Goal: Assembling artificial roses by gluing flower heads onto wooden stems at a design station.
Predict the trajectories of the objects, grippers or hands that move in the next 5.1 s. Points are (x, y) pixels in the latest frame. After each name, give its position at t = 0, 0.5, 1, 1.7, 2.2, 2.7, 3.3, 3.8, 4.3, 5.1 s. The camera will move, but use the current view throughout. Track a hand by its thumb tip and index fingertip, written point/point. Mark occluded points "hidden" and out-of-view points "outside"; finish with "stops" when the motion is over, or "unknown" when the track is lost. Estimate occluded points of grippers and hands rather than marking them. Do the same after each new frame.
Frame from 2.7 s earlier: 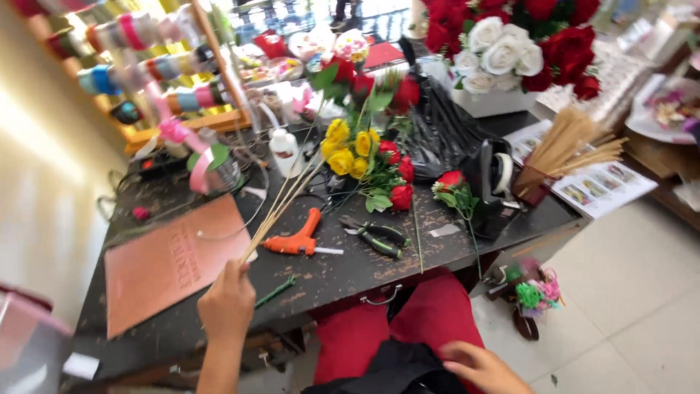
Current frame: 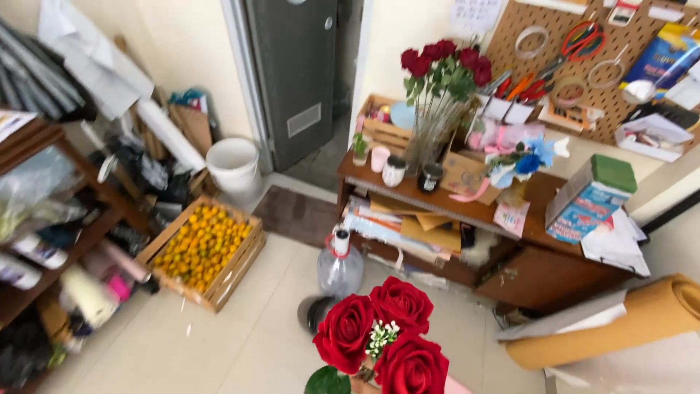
bunch of red roses on wooden stems: hidden hidden (268, 229) (224, 234) outside outside outside outside outside hidden
glass vase of dark red roses: (437, 109) (437, 109) (439, 97) (443, 85) hidden hidden outside hidden hidden hidden

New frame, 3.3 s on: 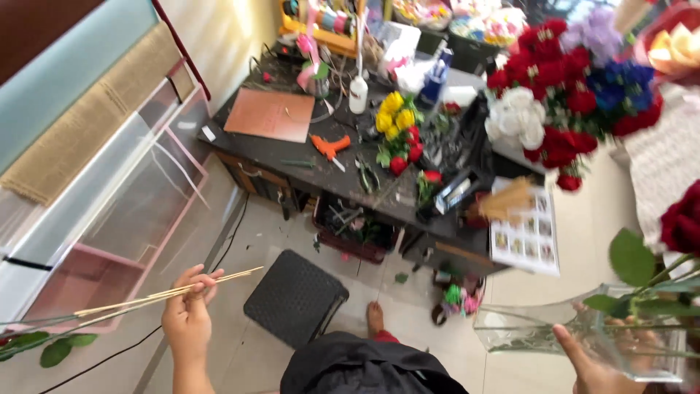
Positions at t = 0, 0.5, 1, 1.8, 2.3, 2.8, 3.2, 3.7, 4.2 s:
bunch of red roses on wooden stems: (60, 326) (92, 301) (80, 258) (56, 45) outside (228, 16) outside outside outside
glass vase of dark red roses: (618, 323) (542, 147) (449, 99) (221, 11) (249, 1) (234, 12) stops
left hand: (198, 283)/(212, 285) (233, 252)/(239, 246) (224, 199)/(234, 199) (143, 10)/(152, 0) (225, 13)/(229, 15) (243, 53)/(247, 59) (233, 35)/(221, 25) outside outside
right hand: (558, 326)/(628, 316) (513, 202)/(548, 180) (428, 163)/(446, 128) (229, 71)/(250, 57) (230, 72)/(249, 49) (269, 96)/(288, 76) (279, 85)/(296, 65) (257, 13)/outside (269, 21)/outside

